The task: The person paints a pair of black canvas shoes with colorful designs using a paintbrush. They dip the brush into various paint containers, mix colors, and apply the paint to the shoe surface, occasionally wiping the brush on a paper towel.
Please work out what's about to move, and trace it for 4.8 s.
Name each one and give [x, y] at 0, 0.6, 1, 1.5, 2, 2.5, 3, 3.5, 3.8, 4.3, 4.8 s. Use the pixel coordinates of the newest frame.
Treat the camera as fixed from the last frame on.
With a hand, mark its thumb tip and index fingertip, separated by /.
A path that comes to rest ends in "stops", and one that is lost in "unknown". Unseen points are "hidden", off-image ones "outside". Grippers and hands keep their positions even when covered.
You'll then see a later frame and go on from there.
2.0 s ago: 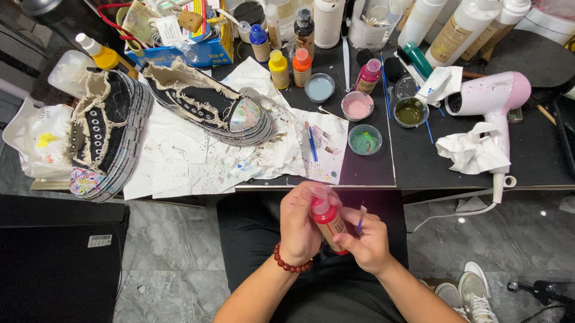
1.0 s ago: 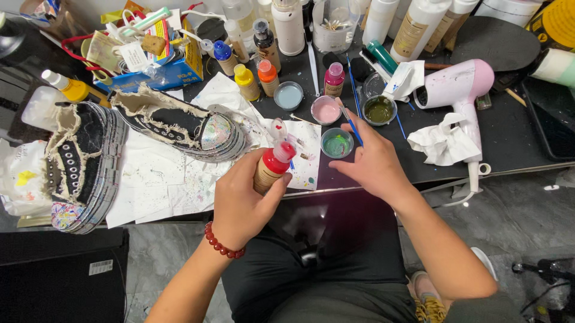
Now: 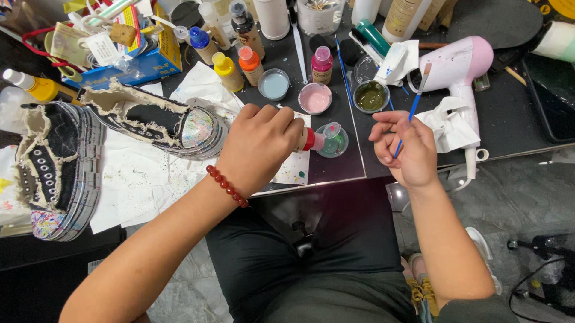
red paint bottle: [301, 138] [318, 134] [318, 135] [313, 132] [283, 108] [224, 74] [168, 29] [175, 53] [182, 54] [173, 58] [173, 58]
blue-handled paintbrush: [412, 109] [412, 110] [412, 111] [413, 111] [411, 111] [411, 109] [409, 110] [411, 115] [407, 118] [414, 125] [425, 121]
left hand: [284, 140]/[292, 130] [304, 125]/[304, 124] [305, 127]/[307, 123] [300, 126]/[309, 119] [298, 125]/[286, 89] [243, 80]/[196, 32] [182, 24]/outside [182, 55]/[153, 32] [181, 44]/[151, 30] [203, 91]/[168, 74] [247, 240]/[241, 237]
right hand: [406, 118]/[380, 119] [406, 119]/[377, 123] [406, 120]/[377, 124] [406, 120]/[378, 124] [403, 120]/[377, 123] [401, 118]/[376, 121] [401, 118]/[376, 122] [404, 122]/[378, 124] [413, 123]/[375, 119] [416, 139]/[412, 135] [457, 122]/[439, 126]

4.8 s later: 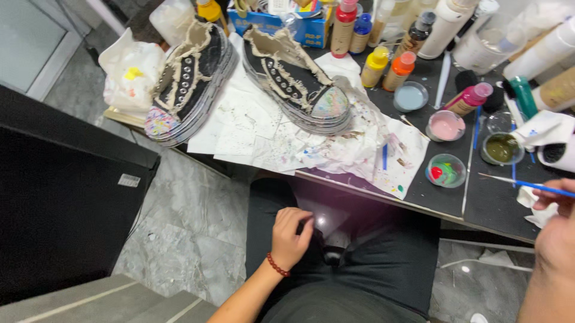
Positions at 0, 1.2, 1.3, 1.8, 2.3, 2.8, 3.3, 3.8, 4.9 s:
blue-handled paintbrush: [532, 186] [478, 161] [478, 161] [491, 164] [534, 178] [458, 218] [371, 192] [371, 195] [347, 61]
frayed black canvas shoe: [295, 81] [295, 81] [295, 81] [295, 81] [295, 81] [286, 76] [270, 68] [270, 81] [248, 66]
crumpled paint-stained paper towel: [346, 144] [346, 144] [346, 144] [346, 144] [346, 144] [346, 144] [346, 144] [346, 144] [327, 127]
left hand: [310, 219]/[308, 214] [300, 218]/[291, 201] [300, 218]/[292, 201] [300, 218]/[292, 201] [244, 86]/[233, 80] [249, 45]/[253, 43] [231, 39]/[232, 32] [232, 46]/[232, 44] [200, 28]/[200, 29]
right hand: [572, 201]/[546, 197] [462, 160]/[462, 160] [464, 161]/[464, 161] [475, 157]/[473, 160] [533, 172]/[517, 180] [465, 248]/[463, 218] [376, 223]/[373, 201] [374, 208]/[371, 188] [352, 85]/[345, 81]

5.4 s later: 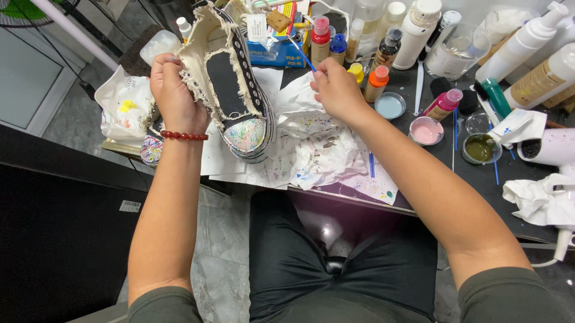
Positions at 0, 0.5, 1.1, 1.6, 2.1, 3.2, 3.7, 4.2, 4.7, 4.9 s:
blue-handled paintbrush: [311, 66] [312, 83] [308, 75] [372, 81] [362, 166] [344, 170] [355, 172] [358, 181] [381, 178] [401, 168]
frayed black canvas shoe: [228, 85] [233, 87] [237, 96] [288, 99] [279, 100] [280, 101] stops
crumpled paint-stained paper towel: [320, 133] [325, 144] [324, 136] [337, 134] [337, 134] [337, 134] [333, 142] [334, 143] [337, 142] [336, 148]
left hand: [177, 61]/[175, 61] [183, 64]/[184, 65] [187, 70]/[187, 69] [248, 76]/[252, 75] [240, 76]/[242, 75] [242, 78]/[244, 77] [313, 177]/[306, 170] [304, 179]/[300, 172] [332, 195]/[334, 179] [353, 204]/[355, 183]
right hand: [317, 73]/[317, 72] [326, 96]/[320, 96] [314, 82]/[315, 81] [377, 101]/[369, 102] [369, 177]/[361, 174] [354, 186]/[350, 183] [367, 182]/[364, 176] [368, 193]/[365, 187] [386, 190]/[383, 184] [402, 179]/[402, 176]

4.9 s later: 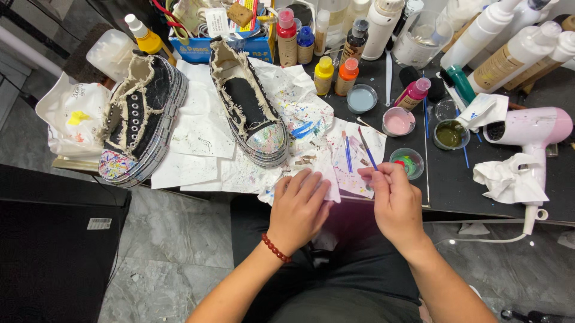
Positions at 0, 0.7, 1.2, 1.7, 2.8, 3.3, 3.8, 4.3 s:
blue-handled paintbrush: [372, 161] [365, 164] [312, 193] [299, 189] [289, 202] [284, 214] [287, 196] [291, 206]
left hand: [328, 203]/[327, 182] [338, 203]/[340, 182] [299, 198]/[293, 176] [292, 194]/[287, 173] [279, 207]/[272, 184] [277, 222]/[269, 200] [292, 223]/[278, 217] [290, 212]/[278, 186]
right hand: [374, 173]/[373, 169] [369, 179]/[369, 176] [318, 207]/[315, 201] [303, 201]/[295, 195] [296, 213]/[291, 207] [289, 226]/[287, 221] [291, 207]/[291, 209] [296, 219]/[294, 217]

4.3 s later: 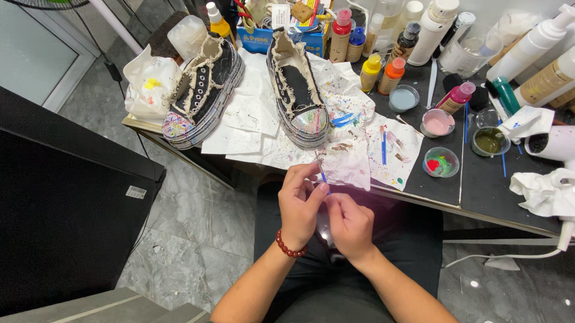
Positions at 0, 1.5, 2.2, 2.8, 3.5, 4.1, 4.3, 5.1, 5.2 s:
blue-handled paintbrush: [326, 185] [328, 188] [493, 166] [466, 164] [462, 165] [460, 167] [461, 165] [357, 180] [347, 175]
left hand: [326, 188]/[318, 164] [324, 178]/[321, 164] [346, 218]/[346, 209] [346, 222]/[347, 215] [346, 221]/[347, 214] [346, 224]/[346, 217] [346, 223]/[347, 217] [356, 187]/[351, 162] [348, 181]/[342, 156]
right hand: [330, 196]/[327, 195] [335, 195]/[326, 209] [509, 179]/[509, 169] [493, 177]/[492, 171] [492, 176]/[488, 170] [491, 177]/[486, 170] [494, 175]/[491, 171] [362, 193]/[354, 190] [351, 187]/[343, 184]

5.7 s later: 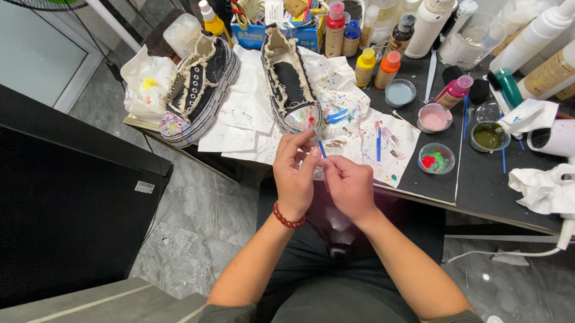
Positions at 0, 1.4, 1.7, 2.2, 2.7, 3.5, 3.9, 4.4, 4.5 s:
blue-handled paintbrush: [323, 152] [330, 155] [338, 162] [332, 172] [336, 167] [342, 157] [337, 153] [472, 154] [490, 152]
left hand: [317, 151]/[313, 132] [346, 195]/[346, 183] [330, 178]/[326, 157] [329, 181]/[324, 154] [327, 182]/[320, 164] [347, 168]/[335, 136] [345, 186]/[340, 174] [333, 189]/[332, 183] [334, 191]/[332, 187]
right hand: [324, 161]/[320, 163] [336, 170]/[330, 172] [340, 173]/[333, 177] [336, 182]/[333, 180] [338, 176]/[334, 175] [346, 167]/[337, 169] [342, 161]/[335, 165] [482, 168]/[483, 156] [499, 164]/[497, 153]

